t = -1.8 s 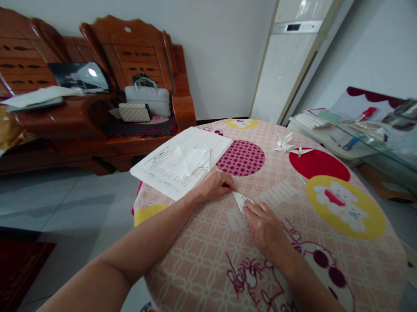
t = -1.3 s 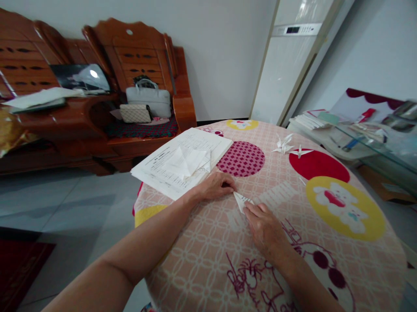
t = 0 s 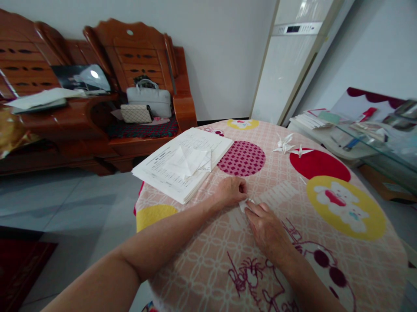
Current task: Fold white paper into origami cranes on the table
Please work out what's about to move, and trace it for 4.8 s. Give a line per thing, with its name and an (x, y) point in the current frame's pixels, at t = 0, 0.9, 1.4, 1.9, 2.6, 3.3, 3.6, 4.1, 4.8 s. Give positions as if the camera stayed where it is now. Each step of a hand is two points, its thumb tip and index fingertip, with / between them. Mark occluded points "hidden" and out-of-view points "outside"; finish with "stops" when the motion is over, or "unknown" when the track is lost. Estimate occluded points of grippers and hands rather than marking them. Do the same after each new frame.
small folded white origami paper: (245, 205) (244, 204) (244, 205) (246, 207) (249, 205) (251, 204) (252, 205) (256, 207) (256, 208)
left hand: (244, 195)/(244, 195) (237, 200)/(245, 200) (236, 200)/(244, 198) (240, 204)/(249, 204) (244, 207)/(251, 205) (239, 197)/(238, 200) (239, 198)/(247, 197) (250, 207)/(249, 209) (247, 206)/(250, 208)
right hand: (252, 217)/(241, 210) (252, 217)/(242, 215) (252, 218)/(242, 215) (255, 216)/(249, 223) (260, 217)/(251, 214) (264, 208)/(260, 208) (264, 209)/(260, 210) (268, 211)/(263, 209) (268, 209)/(264, 211)

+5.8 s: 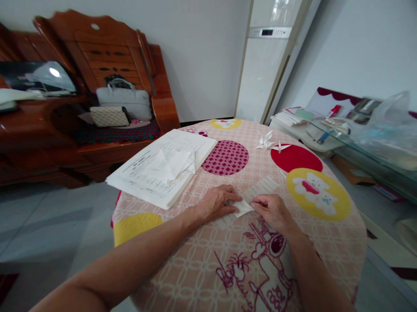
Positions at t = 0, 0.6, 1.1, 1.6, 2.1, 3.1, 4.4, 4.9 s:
left hand: (239, 211)/(243, 201) (238, 211)/(244, 199) (238, 210)/(244, 199) (238, 211)/(244, 199) (237, 205)/(241, 199) (239, 204)/(237, 202) (235, 196)/(232, 202) (235, 196)/(231, 202)
right hand: (253, 205)/(251, 210) (256, 207)/(251, 207) (260, 213)/(258, 214) (260, 212)/(257, 213) (257, 207)/(257, 207) (251, 205)/(242, 206) (234, 215)/(235, 211) (237, 213)/(234, 213)

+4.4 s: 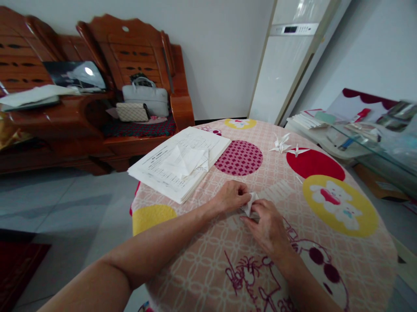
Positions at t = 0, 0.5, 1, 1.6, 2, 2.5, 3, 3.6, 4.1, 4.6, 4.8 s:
left hand: (248, 197)/(244, 203) (247, 197)/(243, 203) (251, 188)/(246, 202) (250, 185)/(244, 202) (251, 193)/(241, 200) (253, 202)/(243, 205) (248, 201)/(242, 204) (245, 198)/(248, 194) (248, 199)/(245, 197) (243, 197)/(240, 201) (243, 197)/(240, 201)
right hand: (246, 216)/(247, 212) (249, 215)/(245, 214) (250, 213)/(247, 214) (250, 210)/(245, 212) (251, 209)/(246, 214) (246, 212)/(245, 215) (248, 212)/(243, 215) (248, 211)/(246, 219) (251, 212)/(250, 219) (259, 199)/(256, 192) (255, 197)/(250, 196)

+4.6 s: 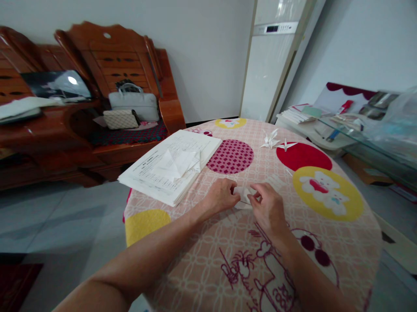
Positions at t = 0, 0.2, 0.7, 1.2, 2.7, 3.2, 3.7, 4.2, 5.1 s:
small folded white origami paper: (244, 198) (242, 198) (243, 198) (242, 199) (243, 201) (243, 201) (244, 200) (241, 201) (236, 200)
left hand: (235, 194)/(234, 198) (236, 194)/(233, 199) (237, 192)/(234, 198) (233, 193)/(231, 197) (245, 196)/(246, 201) (236, 202)/(237, 204) (237, 202)/(236, 205) (237, 201)/(237, 203) (231, 192)/(230, 194)
right hand: (252, 195)/(248, 188) (248, 193)/(243, 193) (245, 192)/(245, 197) (248, 196)/(243, 201) (249, 208)/(248, 214) (249, 208)/(248, 211) (251, 205)/(248, 192) (248, 207)/(246, 207) (247, 206)/(239, 203)

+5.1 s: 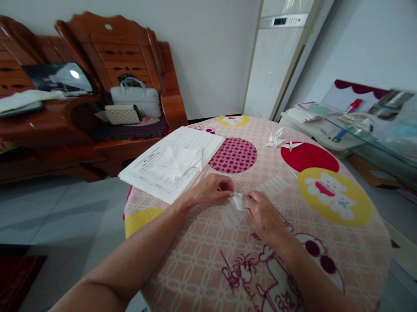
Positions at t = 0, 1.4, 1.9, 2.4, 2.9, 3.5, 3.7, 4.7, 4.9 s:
small folded white origami paper: (238, 201) (238, 200) (236, 201) (241, 202) (242, 203) (243, 202) (243, 202) (244, 202) (246, 204)
left hand: (233, 193)/(232, 194) (227, 194)/(237, 193) (225, 194)/(235, 197) (234, 203)/(235, 202) (238, 201)/(237, 203) (238, 202)/(236, 203) (238, 202)/(236, 203) (237, 201)/(235, 200) (239, 202)/(240, 199)
right hand: (250, 208)/(242, 204) (247, 207)/(238, 199) (245, 207)/(237, 198) (250, 206)/(243, 209) (250, 207)/(246, 211) (250, 205)/(249, 211) (250, 206)/(250, 212) (249, 212)/(239, 216) (263, 208)/(252, 212)

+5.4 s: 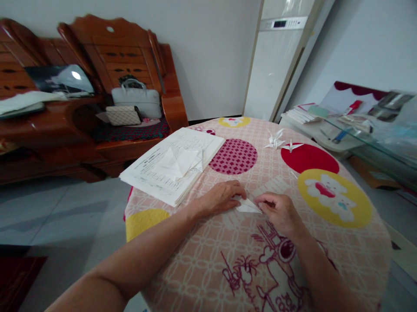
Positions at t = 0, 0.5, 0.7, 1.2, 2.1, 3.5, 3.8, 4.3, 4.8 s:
small folded white origami paper: (248, 206) (236, 201) (234, 201) (235, 201) (233, 200) (233, 202) (232, 200) (243, 205) (244, 204)
left hand: (238, 203)/(246, 200) (224, 199)/(233, 195) (225, 191)/(229, 192) (225, 193)/(230, 194) (222, 194)/(228, 198) (229, 193)/(228, 192) (225, 191)/(229, 191) (231, 201)/(239, 198) (230, 199)/(239, 193)
right hand: (261, 203)/(253, 203) (244, 205)/(236, 206) (244, 205)/(236, 210) (243, 206)/(236, 209) (241, 210)/(232, 205) (240, 210)/(232, 209) (240, 210)/(232, 211) (259, 208)/(248, 212) (259, 209)/(251, 208)

